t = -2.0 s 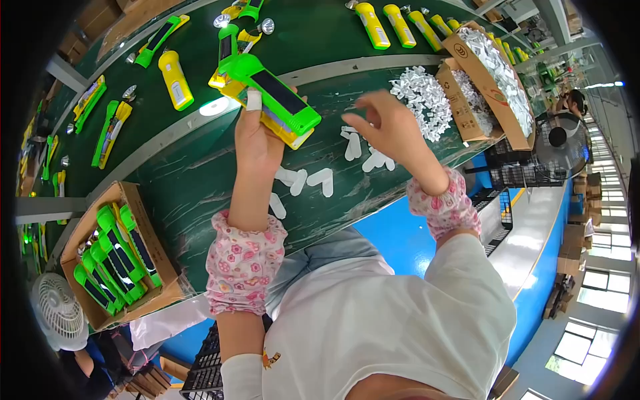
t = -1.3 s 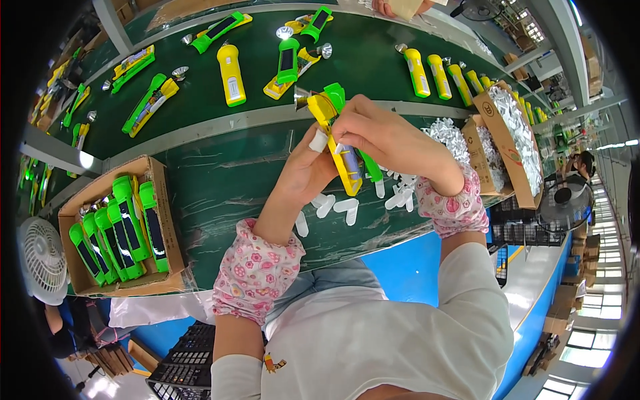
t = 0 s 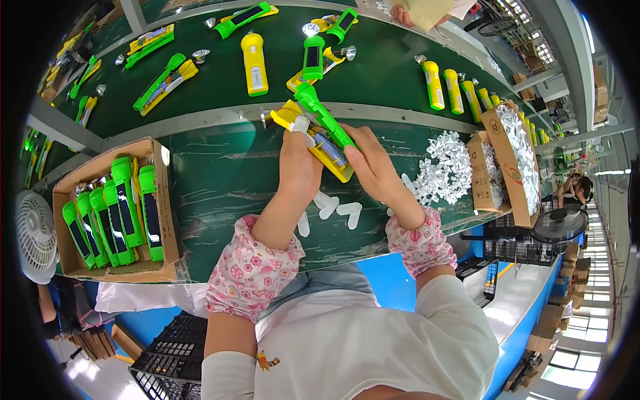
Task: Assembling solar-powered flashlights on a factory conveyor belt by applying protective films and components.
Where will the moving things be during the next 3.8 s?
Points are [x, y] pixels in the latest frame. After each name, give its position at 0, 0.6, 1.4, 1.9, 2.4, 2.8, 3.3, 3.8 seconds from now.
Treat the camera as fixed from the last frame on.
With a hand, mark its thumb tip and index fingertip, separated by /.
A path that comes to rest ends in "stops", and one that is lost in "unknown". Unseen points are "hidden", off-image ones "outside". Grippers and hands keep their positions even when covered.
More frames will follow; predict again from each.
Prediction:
yellow and green flashlight: [318, 135] [316, 127] [310, 129] [343, 144] [337, 144] [371, 70] [418, 76] [418, 76]
yellow and green flashlight: [314, 61] [314, 61] [314, 61] [314, 61] [314, 61] [336, 55] [345, 64] [343, 120]
left hand: [303, 122]/[308, 114] [300, 113]/[312, 112] [283, 110]/[304, 111] [337, 138]/[337, 124] [329, 134]/[329, 124] [338, 68]/[319, 62] [340, 78]/[327, 67] [326, 118]/[342, 118]
right hand: [348, 149]/[342, 125] [327, 167]/[323, 132] [395, 174]/[395, 167] [351, 135]/[351, 128] [337, 135]/[342, 116] [374, 99]/[385, 77] [402, 160]/[410, 154] [396, 164]/[392, 158]

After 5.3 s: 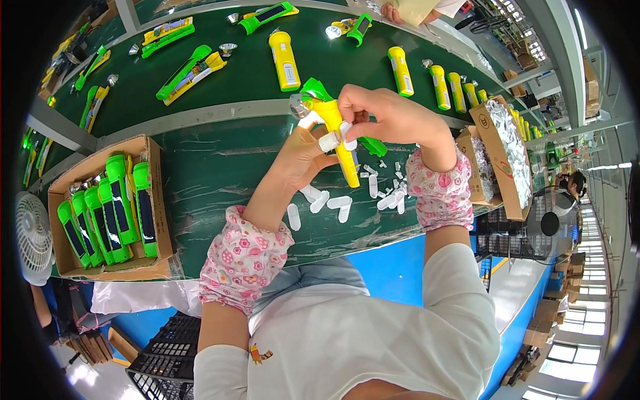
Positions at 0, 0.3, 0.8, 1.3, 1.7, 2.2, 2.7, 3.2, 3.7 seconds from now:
yellow and green flashlight: [338, 135] [331, 126] [308, 123] [298, 125] [306, 121] [312, 124] [324, 126] [277, 75] [280, 65]
yellow and green flashlight: [357, 28] [357, 28] [357, 28] [357, 28] [357, 28] [357, 28] [357, 28] [357, 28] [370, 34]
white oval plastic piece: [348, 136] [336, 125] hidden hidden hidden hidden hidden hidden hidden
left hand: [340, 134]/[339, 112] [327, 123]/[330, 105] [295, 114]/[297, 105] [291, 109]/[299, 105] [274, 105]/[297, 109] [298, 109]/[312, 106] [317, 123]/[315, 107] [275, 59]/[277, 59] [281, 55]/[274, 57]
right hand: [351, 138]/[353, 115] [337, 131]/[345, 98] [340, 132]/[333, 116] [316, 152]/[316, 120] [327, 168]/[323, 136] [375, 154]/[377, 148] [328, 117]/[332, 106] [383, 46]/[384, 34] [380, 49]/[372, 36]

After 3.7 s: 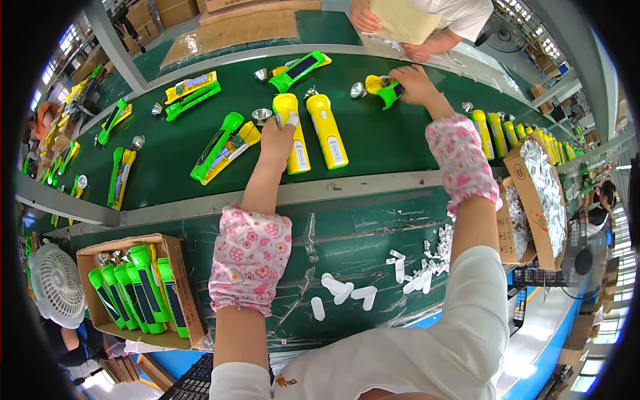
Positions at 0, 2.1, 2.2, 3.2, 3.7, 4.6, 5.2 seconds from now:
yellow and green flashlight: [292, 133] [318, 145] stops
yellow and green flashlight: [386, 90] [336, 246] [334, 250] [288, 229] [284, 225] [275, 242] [283, 222]
left hand: [293, 120]/[287, 120] [319, 224]/[333, 195] [323, 230]/[331, 197] [281, 202]/[283, 188] [277, 208]/[287, 194] [255, 200]/[262, 183] [257, 193]/[283, 189]
right hand: [401, 93]/[390, 79] [345, 232]/[344, 218] [343, 233]/[341, 218] [323, 235]/[316, 209] [316, 246]/[309, 211] [312, 256]/[298, 220] [427, 240]/[431, 229]

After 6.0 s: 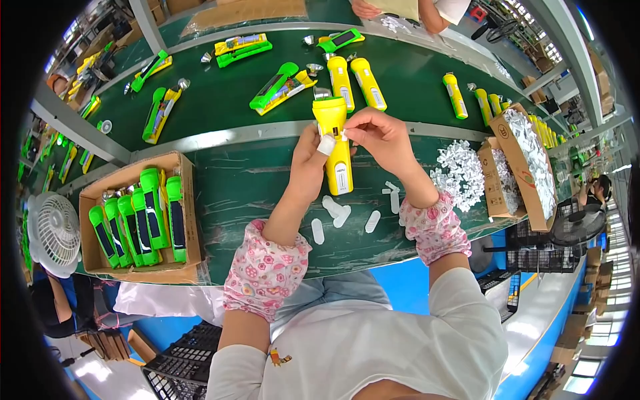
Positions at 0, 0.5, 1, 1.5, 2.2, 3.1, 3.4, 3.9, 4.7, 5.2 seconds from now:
yellow and green flashlight: [335, 145] [335, 151] [321, 148] [411, 89] [432, 97] stops
yellow and green flashlight: [281, 88] [281, 88] [281, 88] [293, 87] [292, 113] [309, 139] [321, 156] [328, 164] [304, 142] [296, 148]
white oval plastic piece: hidden hidden hidden hidden [394, 188] [349, 135] [316, 145] [326, 147] hidden hidden
left hand: [329, 134]/[335, 124] [341, 142]/[333, 130] [319, 133]/[324, 126] [293, 100]/[276, 79] [278, 101]/[290, 114] [282, 124]/[315, 115] [305, 139]/[322, 119] [323, 148]/[326, 130] [295, 129]/[301, 121] [289, 134]/[297, 129]
right hand: [348, 135]/[347, 129] [342, 136]/[350, 111] [328, 163]/[331, 129] [409, 97]/[419, 88] [393, 202]/[401, 192] [354, 137]/[348, 127] [325, 139]/[317, 137] [326, 155]/[310, 119] [326, 165]/[332, 133] [325, 162]/[322, 142]

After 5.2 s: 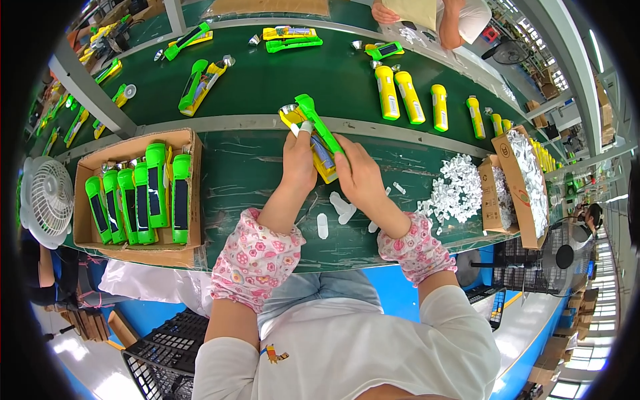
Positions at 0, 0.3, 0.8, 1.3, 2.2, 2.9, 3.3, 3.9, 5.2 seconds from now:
yellow and green flashlight: [316, 138] [314, 135] [323, 125] [288, 136] [319, 135] [335, 140] [341, 142] [331, 81] [347, 82]
yellow and green flashlight: [385, 50] [385, 50] [385, 50] [385, 50] [385, 50] [385, 50] [385, 50] [400, 65] [340, 131]
left hand: [305, 126]/[313, 121] [298, 123]/[316, 122] [288, 113]/[308, 112] [266, 111]/[284, 120] [298, 117]/[311, 118] [332, 136]/[335, 125] [336, 140]/[335, 122] [332, 80]/[317, 77] [328, 120]/[338, 114]
right hand: [340, 156]/[339, 137] [331, 162]/[332, 132] [326, 167]/[321, 140] [416, 205]/[435, 189] [417, 178]/[419, 170] [347, 133]/[346, 126] [342, 131]/[355, 105] [410, 57]/[406, 49] [398, 186]/[405, 179]

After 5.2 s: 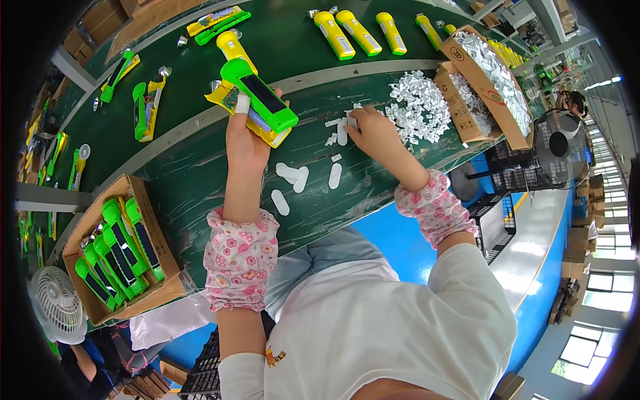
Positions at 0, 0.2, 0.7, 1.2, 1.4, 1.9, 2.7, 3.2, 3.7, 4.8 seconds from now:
yellow and green flashlight: [257, 101] [262, 102] [269, 103] [286, 114] [290, 115] [261, 110] [249, 115] [247, 111] [259, 115] [259, 114]
white oval plastic piece: [352, 123] [355, 118] [333, 102] [286, 117] [286, 113] hidden hidden hidden hidden hidden
left hand: [240, 97]/[252, 85] [229, 102]/[254, 84] [241, 101]/[265, 83] [264, 109]/[282, 86] [273, 107]/[289, 89] [243, 100]/[251, 91] [234, 113]/[242, 100] [219, 100]/[230, 85] [240, 103]/[257, 96] [243, 103]/[258, 97]
right hand: [349, 128]/[354, 119] [357, 123]/[359, 118] [340, 106]/[335, 97] [286, 115]/[277, 108] [287, 117]/[278, 91] [284, 114]/[284, 88] [281, 131]/[268, 103] [279, 135]/[261, 117] [273, 152]/[278, 99] [324, 96]/[318, 91]

